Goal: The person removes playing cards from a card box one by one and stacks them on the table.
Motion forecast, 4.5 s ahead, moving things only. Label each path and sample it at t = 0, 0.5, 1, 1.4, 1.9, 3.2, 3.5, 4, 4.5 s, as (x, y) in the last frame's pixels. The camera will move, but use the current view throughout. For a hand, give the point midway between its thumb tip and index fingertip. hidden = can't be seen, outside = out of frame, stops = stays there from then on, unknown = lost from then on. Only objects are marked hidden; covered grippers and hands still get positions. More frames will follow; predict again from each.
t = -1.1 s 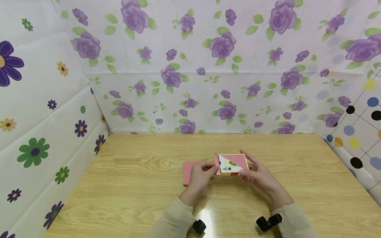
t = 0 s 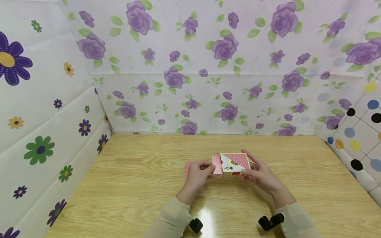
red-backed playing card: (217, 165) (217, 164) (217, 164) (216, 164) (215, 164) (213, 163) (211, 162) (207, 163) (204, 165)
left hand: (212, 164) (211, 164) (209, 163) (207, 163) (206, 163) (199, 159) (197, 159) (193, 157) (190, 156)

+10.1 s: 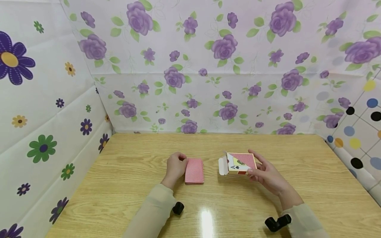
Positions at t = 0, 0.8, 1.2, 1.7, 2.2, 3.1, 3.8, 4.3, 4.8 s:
left hand: (186, 157) (186, 159) (186, 159) (186, 159) (186, 159) (189, 156) (197, 156) (201, 157) (209, 158)

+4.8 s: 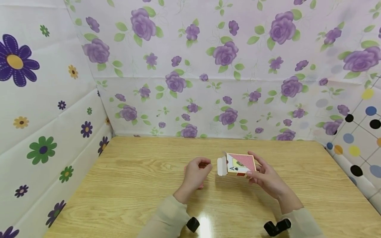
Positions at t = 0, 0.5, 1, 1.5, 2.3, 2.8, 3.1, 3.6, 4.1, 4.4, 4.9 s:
left hand: (209, 162) (218, 163) (220, 165) (220, 164) (221, 165) (219, 165) (218, 165) (215, 164) (212, 164) (211, 163) (208, 162)

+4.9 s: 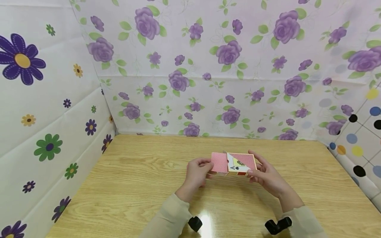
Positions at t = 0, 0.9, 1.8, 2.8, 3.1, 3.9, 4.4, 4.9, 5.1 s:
red-backed playing card: (219, 162) (218, 162) (216, 161) (206, 166) (205, 165) (202, 168) (199, 167) (196, 167) (195, 167)
left hand: (210, 160) (207, 159) (201, 156) (195, 153) (193, 153) (192, 154) (190, 153) (187, 153) (187, 154)

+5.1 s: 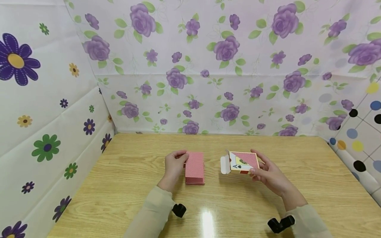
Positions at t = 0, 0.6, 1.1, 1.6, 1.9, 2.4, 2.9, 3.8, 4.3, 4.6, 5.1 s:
red-backed playing card: (194, 165) (194, 166) (195, 168) (195, 169) stops
left hand: (186, 152) (186, 153) (187, 155) (187, 156) (186, 157) (185, 159) (186, 159) (186, 160) (187, 160) (186, 160) (188, 157)

